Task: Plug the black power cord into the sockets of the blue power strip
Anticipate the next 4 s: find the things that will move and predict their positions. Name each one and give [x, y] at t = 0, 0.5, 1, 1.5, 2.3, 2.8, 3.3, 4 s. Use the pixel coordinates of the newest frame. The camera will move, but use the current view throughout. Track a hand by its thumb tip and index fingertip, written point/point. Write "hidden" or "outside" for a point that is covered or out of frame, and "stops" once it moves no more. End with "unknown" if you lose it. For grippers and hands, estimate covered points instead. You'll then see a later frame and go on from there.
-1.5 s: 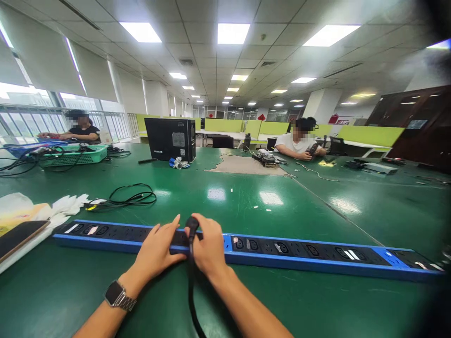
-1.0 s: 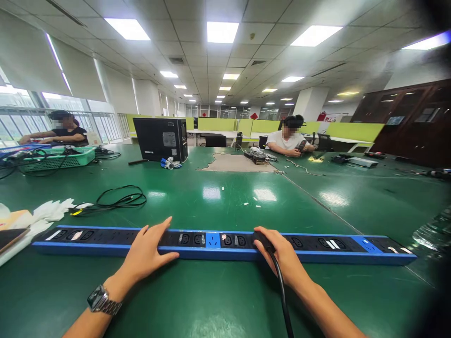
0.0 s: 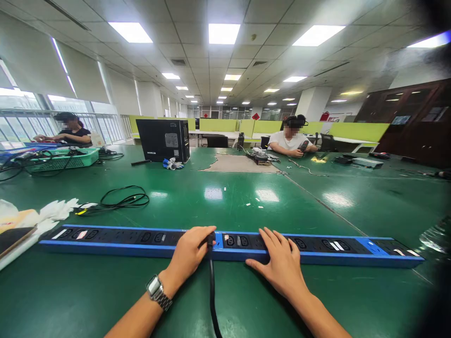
black power cord with plug: [211, 239] [216, 242] [266, 239] [261, 244] [267, 229] [161, 237] [169, 239] [267, 240]
left hand: [208, 241]/[216, 230] [211, 251]/[213, 219] [213, 256]/[214, 231] [232, 251]/[234, 233] [269, 227]/[270, 215] [172, 237]/[173, 228] [172, 251]/[170, 214] [178, 250]/[174, 216]
right hand: [249, 256]/[258, 232] [215, 248]/[212, 229] [259, 240]/[259, 230] [258, 247]/[257, 229] [257, 253]/[263, 234] [253, 255]/[263, 233] [175, 249]/[179, 228] [261, 242]/[258, 233]

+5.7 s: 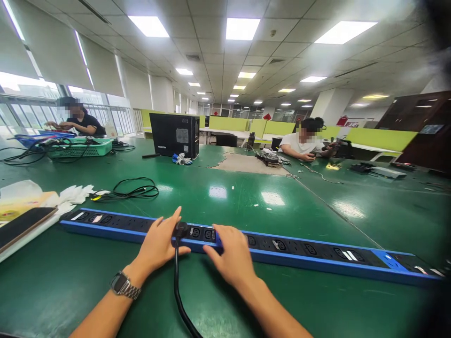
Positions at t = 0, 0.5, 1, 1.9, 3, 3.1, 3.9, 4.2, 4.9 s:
black power cord with plug: [180, 231] [213, 224] [224, 237] [180, 232] [277, 240] [274, 242] [239, 228] [221, 236] [221, 236]
left hand: [187, 245]/[181, 207] [185, 243]/[180, 206] [212, 246]/[215, 223] [185, 235]/[188, 219] [192, 240]/[183, 208] [203, 241]/[199, 216] [233, 230]/[242, 218] [219, 238]/[227, 227] [216, 248]/[223, 214]
right hand: [207, 245]/[212, 227] [209, 225]/[210, 216] [220, 248]/[230, 221] [213, 247]/[223, 225] [274, 243]/[271, 233] [272, 244]/[267, 234] [266, 254]/[272, 233] [259, 253]/[267, 232] [224, 240]/[218, 226]

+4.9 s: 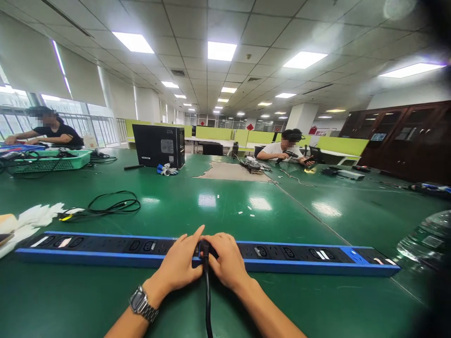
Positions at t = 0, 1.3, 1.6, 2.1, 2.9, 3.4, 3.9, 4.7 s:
black power cord with plug: [205, 249] [231, 240] [157, 247] [160, 248] [213, 245] [209, 250] [151, 246] [168, 239]
left hand: [199, 263]/[206, 226] [222, 239]/[232, 227] [155, 247]/[165, 234] [152, 251]/[167, 237] [163, 260]/[162, 230] [206, 261]/[210, 239] [157, 245]/[159, 234] [161, 263]/[161, 225]
right hand: [207, 253]/[201, 240] [249, 268]/[254, 242] [243, 265]/[252, 242] [177, 258]/[180, 237] [206, 245]/[206, 235] [210, 264]/[219, 232] [209, 265]/[222, 239] [166, 240]/[164, 229]

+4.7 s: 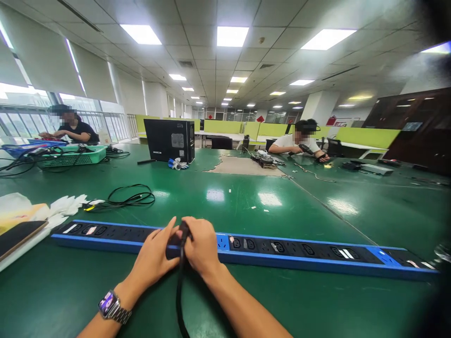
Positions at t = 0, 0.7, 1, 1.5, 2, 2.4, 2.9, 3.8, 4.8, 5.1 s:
black power cord with plug: [185, 230] [272, 245] [272, 244] [278, 249] [181, 228] [177, 237] [178, 238] [270, 242] [273, 250] [217, 229]
left hand: [177, 252]/[177, 217] [231, 257]/[231, 230] [269, 260]/[273, 236] [276, 253]/[282, 240] [186, 227]/[188, 215] [179, 238]/[186, 229] [184, 256]/[178, 210] [185, 253]/[183, 218] [274, 245]/[279, 239] [226, 231]/[225, 220]
right hand: [182, 230]/[180, 220] [265, 245]/[260, 236] [266, 246]/[263, 234] [270, 258]/[268, 233] [266, 260]/[267, 238] [265, 258]/[265, 238] [212, 251]/[215, 229] [266, 246]/[265, 236] [268, 257]/[272, 236] [262, 262]/[273, 235]

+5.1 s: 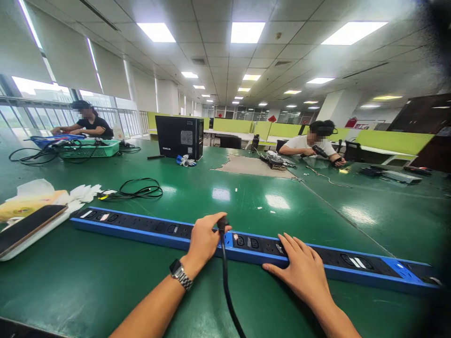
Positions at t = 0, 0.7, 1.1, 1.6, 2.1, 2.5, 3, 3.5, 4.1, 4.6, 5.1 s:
black power cord with plug: [222, 225] [227, 239] [246, 228] [276, 247] [273, 242] [176, 227] [182, 230] [188, 220] [279, 245] [278, 251] [221, 233]
left hand: [231, 228]/[230, 217] [230, 244]/[234, 232] [227, 252]/[224, 214] [229, 253]/[226, 217] [265, 241]/[274, 230] [177, 227]/[184, 219] [187, 245]/[180, 209] [182, 242]/[182, 213] [207, 240]/[206, 221] [277, 253]/[285, 243] [222, 233]/[227, 223]
right hand: [266, 262]/[279, 237] [255, 252]/[262, 230] [241, 233]/[241, 222] [269, 247]/[265, 237] [268, 258]/[277, 236] [262, 260]/[277, 236] [214, 247]/[221, 227] [192, 224]/[190, 213] [275, 246]/[271, 237] [275, 261]/[275, 237] [271, 261]/[275, 238]

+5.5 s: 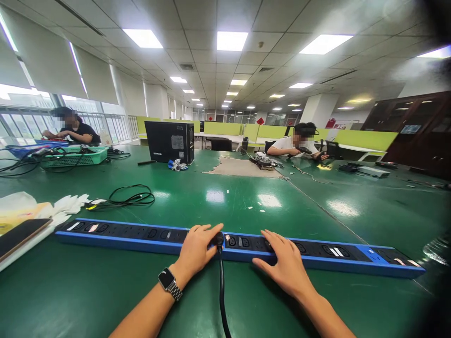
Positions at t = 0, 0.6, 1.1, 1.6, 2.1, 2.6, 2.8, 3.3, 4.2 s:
black power cord with plug: [219, 239] [269, 235] [262, 244] [225, 226] [173, 237] [176, 237] [183, 229] [265, 244] [212, 235]
left hand: [219, 249]/[222, 226] [218, 256]/[213, 218] [230, 254]/[230, 228] [223, 225]/[228, 214] [175, 236]/[183, 226] [175, 250]/[175, 214] [174, 245]/[176, 213] [185, 251]/[181, 217] [211, 237]/[217, 225]
right hand: [255, 257]/[259, 234] [260, 234]/[260, 226] [254, 251]/[261, 228] [255, 259]/[266, 235] [248, 257]/[259, 235] [178, 246]/[178, 227] [181, 232]/[178, 220] [262, 245]/[259, 236] [251, 257]/[262, 236]

